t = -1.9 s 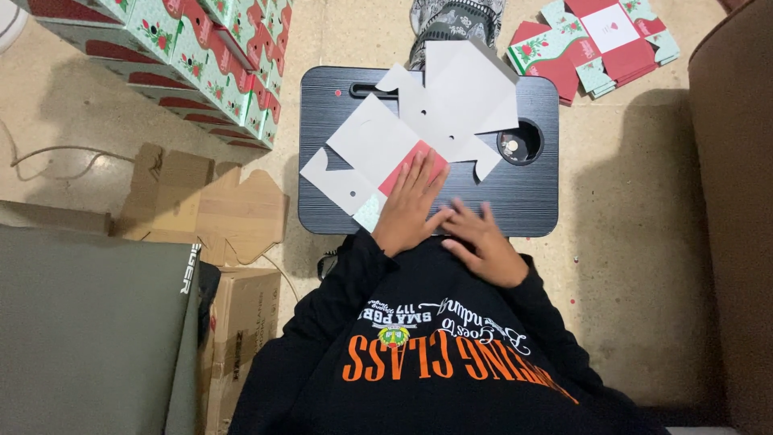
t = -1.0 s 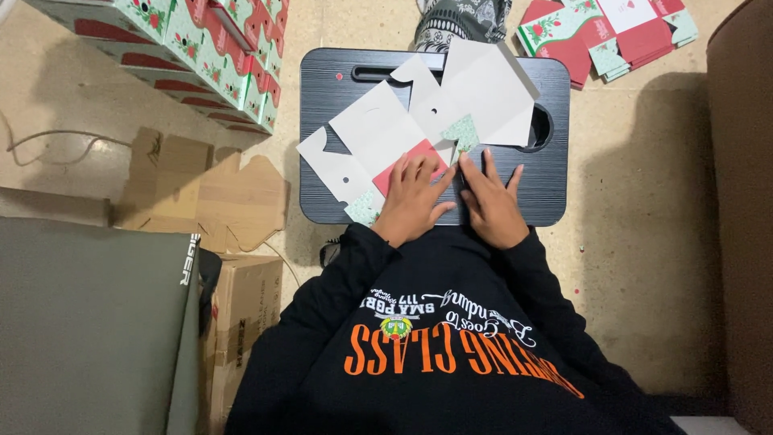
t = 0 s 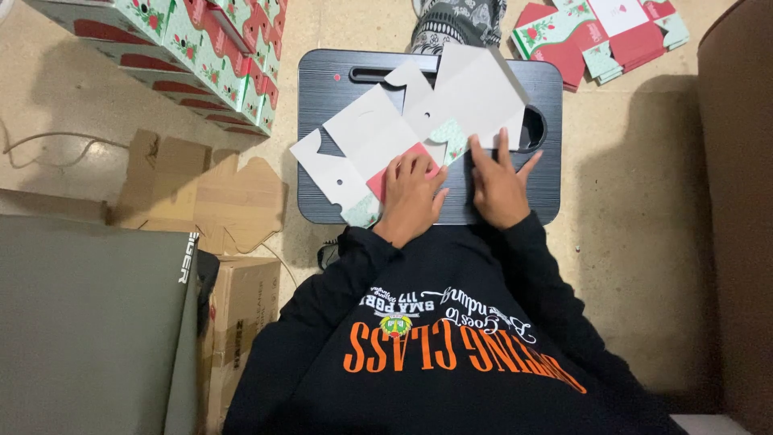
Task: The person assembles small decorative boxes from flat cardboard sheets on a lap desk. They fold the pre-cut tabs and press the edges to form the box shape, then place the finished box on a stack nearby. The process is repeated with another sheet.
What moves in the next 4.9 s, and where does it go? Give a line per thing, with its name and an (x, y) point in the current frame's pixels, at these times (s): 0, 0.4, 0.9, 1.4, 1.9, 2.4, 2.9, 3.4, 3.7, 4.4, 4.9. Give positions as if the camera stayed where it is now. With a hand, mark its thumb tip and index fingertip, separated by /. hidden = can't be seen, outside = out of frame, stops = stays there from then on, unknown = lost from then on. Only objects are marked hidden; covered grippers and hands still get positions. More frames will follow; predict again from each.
red and mint floral cardboard box: (413, 130) (394, 149) (392, 151) (393, 150) (392, 151) (374, 127) (371, 124) (372, 115) (372, 115) (376, 115) (377, 109)
left hand: (446, 190)/(446, 174) (436, 201)/(438, 171) (438, 207)/(438, 172) (445, 216)/(449, 182) (443, 216)/(449, 183) (438, 192)/(412, 193) (433, 188)/(444, 167) (451, 209)/(439, 155) (447, 203)/(439, 155) (450, 200)/(440, 154) (453, 198)/(442, 156)
right hand: (476, 171)/(471, 136) (436, 212)/(440, 172) (464, 225)/(465, 187) (458, 204)/(457, 168) (485, 180)/(498, 149) (437, 230)/(449, 197) (435, 236)/(440, 194) (447, 235)/(454, 181) (454, 237)/(460, 179) (462, 232)/(470, 171) (465, 182)/(479, 132)

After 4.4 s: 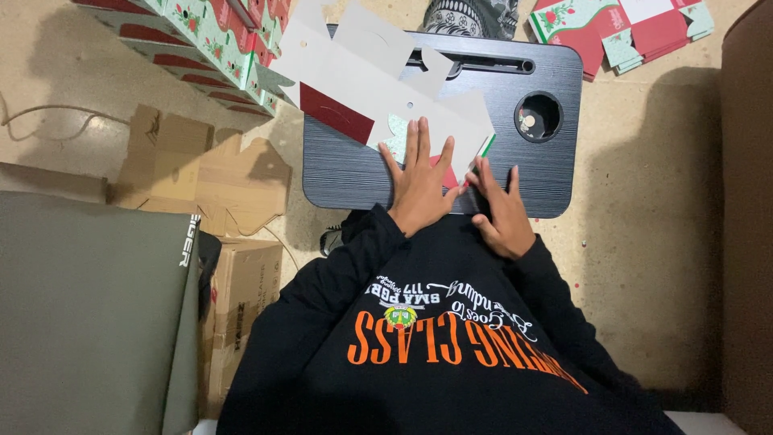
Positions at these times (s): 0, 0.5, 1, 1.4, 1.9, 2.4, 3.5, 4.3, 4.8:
red and mint floral cardboard box: (386, 97) (387, 90) (459, 78) (459, 80) (460, 81) (458, 81) (461, 78) (455, 76) (470, 88)
left hand: (459, 188)/(451, 140) (462, 188)/(453, 143) (430, 181)/(462, 170) (434, 184)/(463, 181) (435, 183)/(463, 179) (435, 183)/(466, 170) (439, 185)/(465, 168) (443, 187)/(468, 177) (442, 178)/(440, 155)
right hand: (471, 223)/(482, 160) (476, 171)/(493, 119) (479, 197)/(503, 147) (504, 186)/(529, 153) (482, 187)/(492, 148) (484, 193)/(482, 154) (484, 177)/(488, 138) (474, 128)/(477, 86) (451, 168)/(450, 130)

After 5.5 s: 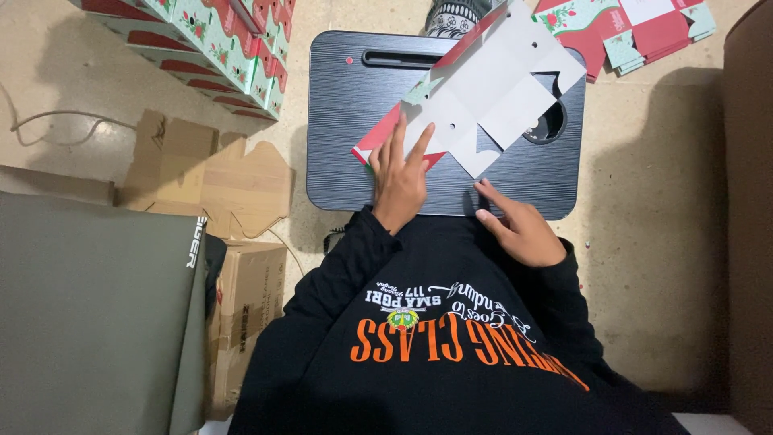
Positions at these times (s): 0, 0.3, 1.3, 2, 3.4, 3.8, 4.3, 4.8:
red and mint floral cardboard box: (473, 99) (474, 99) (477, 97) (477, 97) (436, 131) stops
left hand: (423, 158)/(434, 128) (421, 159)/(436, 144) (425, 165)/(444, 144) (423, 167)/(443, 147) (426, 178)/(450, 151) (443, 183)/(451, 155) (444, 184)/(447, 139) (443, 183)/(451, 133)
right hand: (481, 218)/(475, 182) (476, 215)/(470, 176) (462, 185)/(453, 149) (463, 164)/(464, 128) (466, 226)/(463, 201) (475, 223)/(471, 208) (458, 209)/(453, 170) (452, 194)/(460, 148)

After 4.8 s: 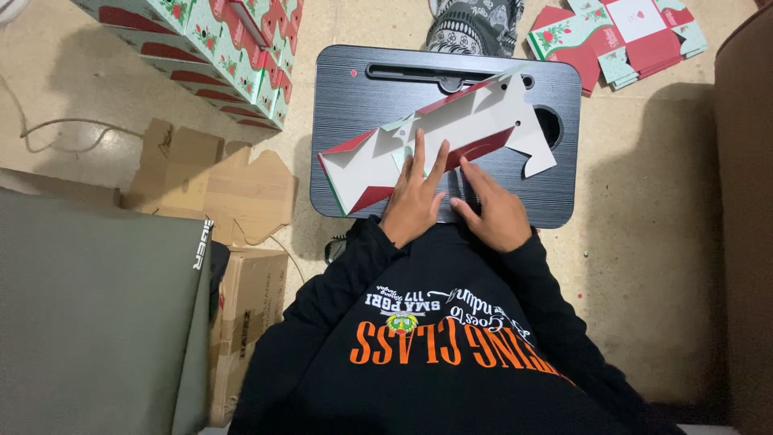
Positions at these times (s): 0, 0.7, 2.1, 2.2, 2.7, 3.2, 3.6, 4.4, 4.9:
red and mint floral cardboard box: (437, 143) (439, 141) (395, 164) (393, 164) (392, 163) (392, 164) (391, 163) (391, 172) (416, 169)
left hand: (442, 192)/(449, 143) (444, 196)/(445, 160) (448, 195)/(455, 171) (448, 195)/(454, 171) (447, 194)/(455, 170) (449, 193)/(457, 173) (449, 195)/(459, 172) (419, 203)/(395, 165) (437, 198)/(434, 202)
right hand: (451, 202)/(458, 158) (450, 191)/(446, 181) (469, 191)/(468, 184) (482, 193)/(481, 187) (491, 207)/(497, 176) (469, 169)/(501, 128) (498, 152)/(500, 135) (496, 192)/(493, 187) (487, 195)/(492, 182)

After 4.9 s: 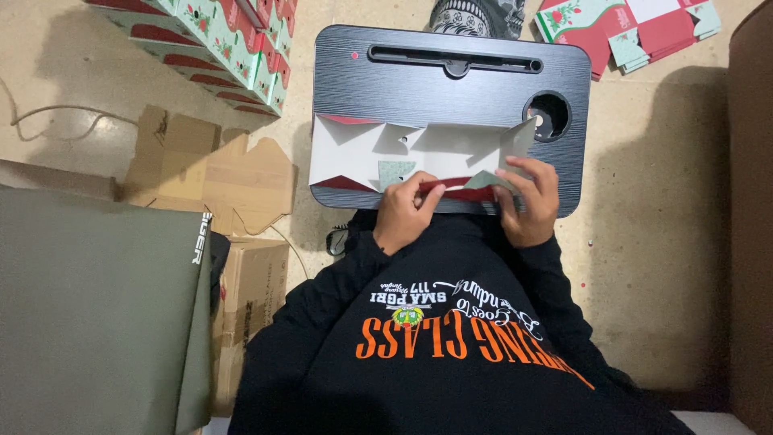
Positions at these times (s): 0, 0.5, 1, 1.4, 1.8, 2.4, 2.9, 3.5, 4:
red and mint floral cardboard box: (420, 157) (412, 160) (435, 151) (425, 143) (452, 141) (441, 131) (446, 153) (480, 149) (492, 142)
left hand: (441, 187)/(439, 191) (437, 192)/(438, 178) (415, 175)/(398, 134) (433, 184)/(420, 142) (445, 197)/(453, 160) (427, 179)/(426, 149) (413, 170)/(404, 136) (427, 170)/(444, 134) (433, 182)/(445, 177)
right hand: (493, 184)/(499, 170) (487, 190)/(496, 193) (521, 176)/(523, 188) (492, 186)/(497, 196) (471, 197)/(474, 199) (501, 176)/(513, 153) (437, 229)/(428, 209) (444, 220)/(433, 186) (480, 193)/(480, 161)

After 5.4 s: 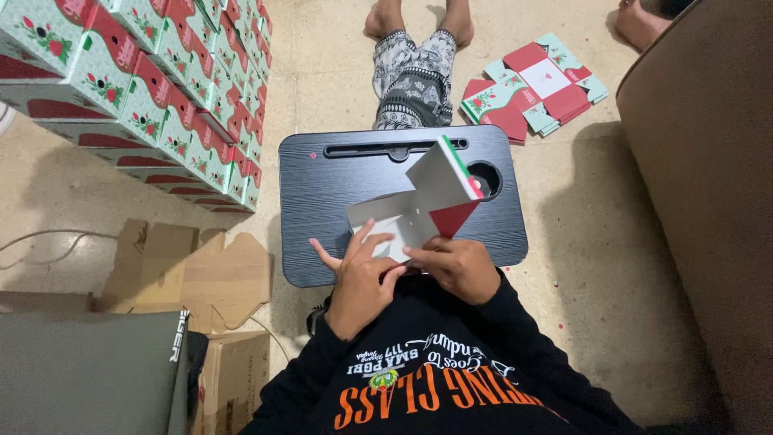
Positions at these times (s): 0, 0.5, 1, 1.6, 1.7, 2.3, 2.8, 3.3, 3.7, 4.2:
red and mint floral cardboard box: (417, 208) (423, 213) (432, 212) (418, 218) (417, 219) (411, 218) (406, 194) (419, 208) stops
left hand: (404, 269)/(396, 273) (393, 257)/(375, 225) (385, 244)/(375, 247) (410, 257)/(384, 251) (405, 255)/(379, 250) (409, 253)/(392, 243) (423, 264)/(424, 241) (416, 270)/(429, 258) (352, 229)/(355, 215) (335, 208)/(328, 191)
right hand: (416, 259)/(409, 255) (426, 256)/(424, 246) (441, 234)/(442, 228) (424, 248)/(424, 242) (423, 251)/(423, 244) (424, 252)/(424, 246) (430, 236)/(432, 231) (448, 206)/(450, 199) (479, 198)/(477, 183) (518, 182)/(523, 157)

